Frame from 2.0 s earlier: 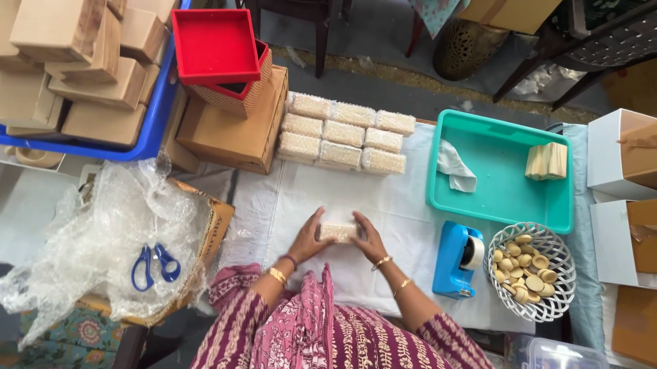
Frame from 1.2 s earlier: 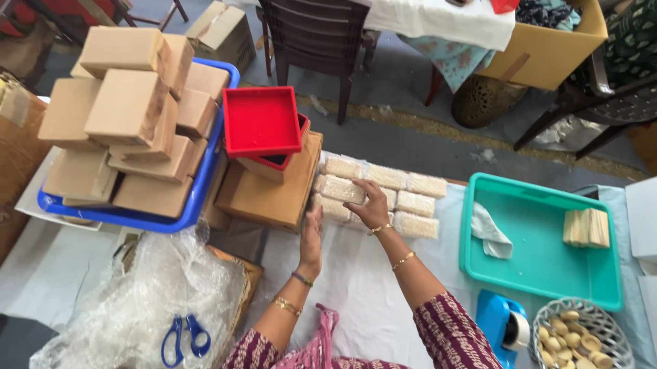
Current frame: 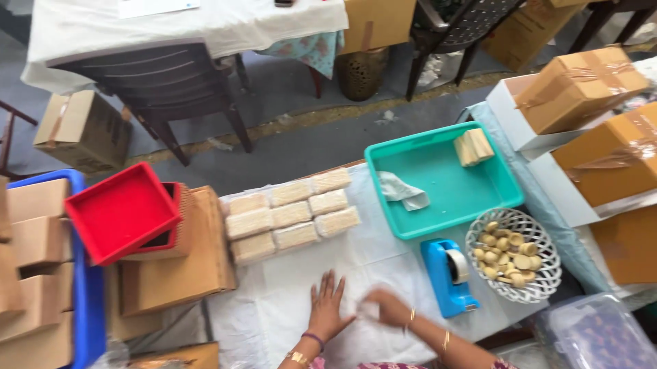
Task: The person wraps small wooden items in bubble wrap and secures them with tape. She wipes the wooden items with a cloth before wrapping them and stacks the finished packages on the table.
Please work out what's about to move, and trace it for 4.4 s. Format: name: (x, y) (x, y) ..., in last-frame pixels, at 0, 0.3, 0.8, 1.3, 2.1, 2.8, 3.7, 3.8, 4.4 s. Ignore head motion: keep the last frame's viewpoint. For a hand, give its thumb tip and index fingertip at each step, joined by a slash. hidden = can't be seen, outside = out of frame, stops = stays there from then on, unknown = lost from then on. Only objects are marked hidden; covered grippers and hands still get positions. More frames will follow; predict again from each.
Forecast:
wooden box with swivel lid: (479, 145) (443, 143) (466, 151) (404, 210) (316, 357) (321, 321) (311, 348) (308, 332) (297, 352)
pale wooden box: (465, 150) (431, 149) (456, 159) (399, 226) (405, 248) stops
white wiping cloth: (402, 192) (402, 192) (402, 192) (402, 192) (383, 194) (313, 331) outside outside (294, 332)
left hand: (356, 318)/(342, 276) (368, 334)/(357, 308) (370, 339)/(368, 315) (369, 364)/(362, 319) (307, 359)/(316, 344) (299, 323)/(316, 303) (293, 353)/(308, 333) (289, 354)/(302, 330) (281, 360)/(291, 336)
right hand: (364, 316)/(359, 306) (426, 154)/(455, 149) (454, 161)/(480, 149) (409, 224)/(413, 200) (384, 199)/(394, 174) (324, 327)/(318, 321) outside outside (307, 330)/(302, 324)

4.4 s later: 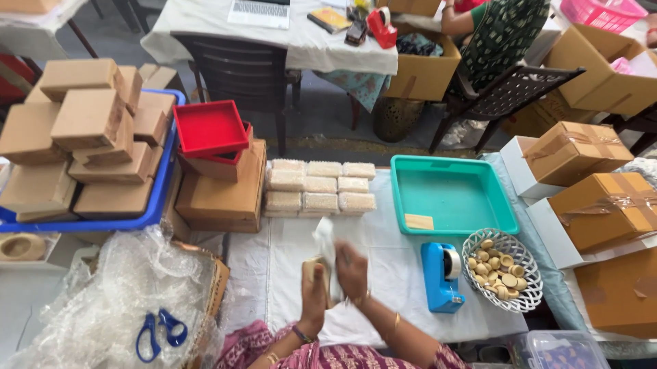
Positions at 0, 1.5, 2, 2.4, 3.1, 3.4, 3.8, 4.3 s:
wooden box with swivel lid: (317, 280) (329, 268) (332, 264) (334, 264) (343, 245) (349, 250) (316, 269) (336, 261)
white wiping cloth: (326, 246) (329, 262) (327, 272) (337, 233) (350, 236) (344, 228) (359, 266) (350, 291)
left hand: (311, 265)/(319, 258) (316, 247)/(326, 240) (321, 254)/(332, 250) (326, 246)/(329, 237) (348, 244)/(339, 233) (361, 259)/(345, 238) (302, 239)/(316, 236) (335, 257)/(339, 244)
right hand: (336, 249)/(332, 246) (344, 267)/(340, 257) (339, 271)/(334, 261) (348, 242)/(346, 236) (345, 250)/(344, 230) (351, 240)/(342, 230) (363, 260)/(354, 258) (341, 270)/(334, 267)

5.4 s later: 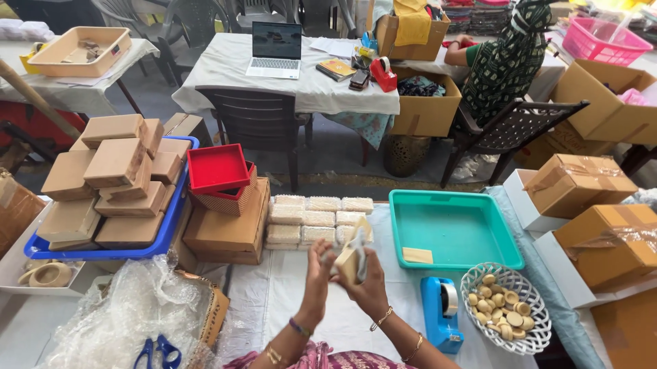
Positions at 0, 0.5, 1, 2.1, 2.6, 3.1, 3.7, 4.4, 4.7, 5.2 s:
wooden box with swivel lid: (349, 261) (335, 278) (348, 290) (341, 284) (338, 279) (325, 268) (341, 282) (368, 298) (348, 300) (344, 281)
white wiping cloth: (356, 249) (357, 276) (356, 271) (364, 312) (354, 259) (344, 277) (357, 259) (384, 334) (374, 290) (373, 285)
left hand: (327, 253)/(327, 240) (307, 260)/(326, 258) (337, 273)/(345, 261) (338, 264)/(346, 251) (342, 259)/(352, 256) (316, 249)/(334, 247) (343, 264)/(350, 261) (360, 276)/(365, 267) (343, 284)/(356, 279) (336, 266)/(353, 264)
right hand: (329, 286)/(352, 258) (362, 284)/(360, 270) (358, 289)/(356, 278) (349, 288)/(340, 289) (350, 277)/(351, 270) (344, 296)/(343, 289) (357, 279)/(356, 270) (370, 305)/(361, 307) (377, 299)/(374, 299) (372, 305)/(371, 301)

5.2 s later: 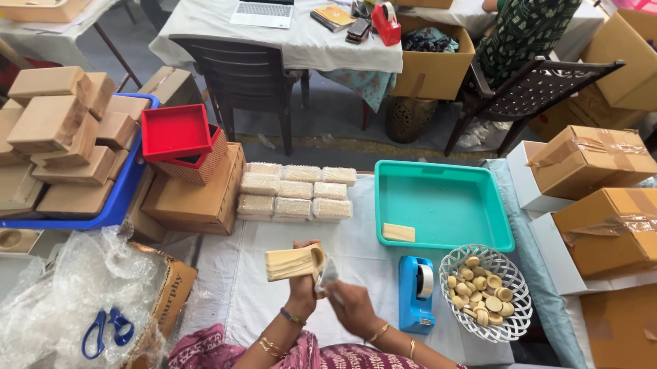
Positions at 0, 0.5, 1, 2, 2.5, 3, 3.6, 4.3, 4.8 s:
wooden box with swivel lid: (304, 265) (294, 262) (316, 286) (320, 276) (323, 270) stops
white wiping cloth: (327, 275) (340, 257) (436, 206) stops
round wooden cap: hidden hidden hidden hidden hidden (347, 278) (336, 271) (358, 272) (514, 278)
round wooden cap: hidden hidden hidden hidden hidden hidden hidden (349, 288) (379, 284)
left hand: (296, 250)/(316, 247) (276, 237)/(301, 239) (322, 266)/(335, 273) (306, 281)/(301, 273) (309, 279)/(303, 270) (323, 272)/(325, 269) (317, 275)/(313, 264) (326, 274)/(328, 269) (374, 300)/(386, 284)
right hand: (326, 295)/(325, 290) (346, 259)/(346, 255) (322, 303)/(314, 249) (486, 293)/(503, 282) (465, 267)/(477, 263) (345, 263)/(340, 263) (333, 271)/(333, 257) (360, 269)/(356, 263) (505, 269)/(517, 263)

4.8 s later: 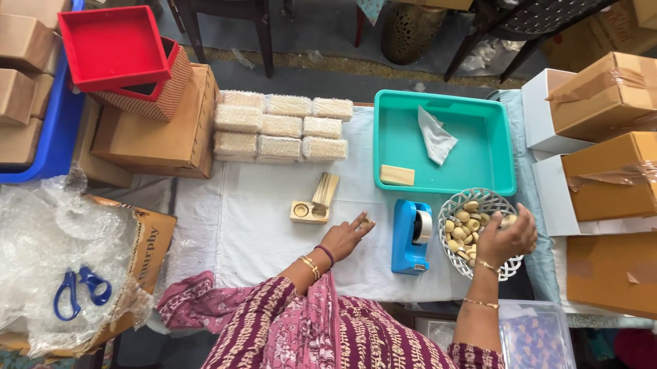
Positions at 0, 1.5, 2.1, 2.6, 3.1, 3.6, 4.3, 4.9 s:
wooden box with swivel lid: (310, 210) (297, 212) (295, 222) (302, 221) (302, 221) (305, 220) (289, 214) (290, 226)
small bubble wrap sheet: hidden hidden hidden hidden outside (297, 187) (288, 220) (294, 214)
round wooden cap: (365, 222) (299, 216) hidden hidden hidden hidden hidden hidden
left hand: (360, 239)/(373, 223) (295, 225)/(288, 197) (292, 235)/(288, 210) (27, 218)/outside outside (278, 221)/(276, 220) (283, 258)/(287, 255) (281, 267)/(284, 261)
right hand: (500, 211)/(513, 206) (306, 213)/(313, 192) (297, 237)/(293, 206) (318, 225)/(318, 204) (327, 228)/(327, 211) (313, 234)/(313, 215) (301, 223)/(294, 203) (301, 236)/(291, 212)

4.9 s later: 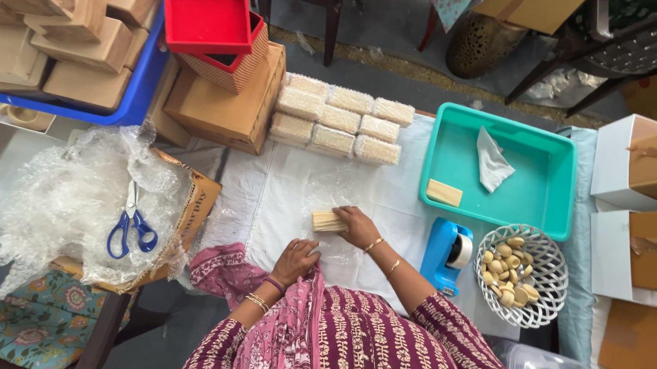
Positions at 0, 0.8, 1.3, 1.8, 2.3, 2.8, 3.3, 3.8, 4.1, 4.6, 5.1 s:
wooden box with swivel lid: (330, 221) (328, 220) (337, 222) (334, 221) (335, 224) (343, 227) (338, 226) (332, 224) (332, 226) (330, 225) (335, 228)
small bubble wrap sheet: (337, 210) (332, 201) (337, 200) (335, 199) (336, 196) (345, 202) (344, 206) (338, 206) stops
strip of clear tape: hidden hidden hidden hidden hidden hidden hidden hidden (449, 272) (436, 294) (408, 279)
left hand: (314, 258)/(317, 253) (318, 210)/(313, 208) (326, 228)/(333, 214) (315, 189)/(310, 183) (316, 164)/(319, 164) (332, 236)/(338, 214) (331, 235)/(332, 221) (325, 236)/(329, 218) (324, 235)/(327, 218) (325, 237)/(328, 216) (329, 238)/(332, 221)
right hand: (339, 233)/(334, 208) (342, 212)/(347, 211) (337, 236)/(337, 204) (344, 236)/(346, 217) (345, 239)/(348, 220) (345, 237)/(349, 206) (372, 205)/(378, 198) (456, 282)/(459, 284) (447, 276)/(450, 279) (439, 295)/(436, 296) (408, 275)/(407, 275)

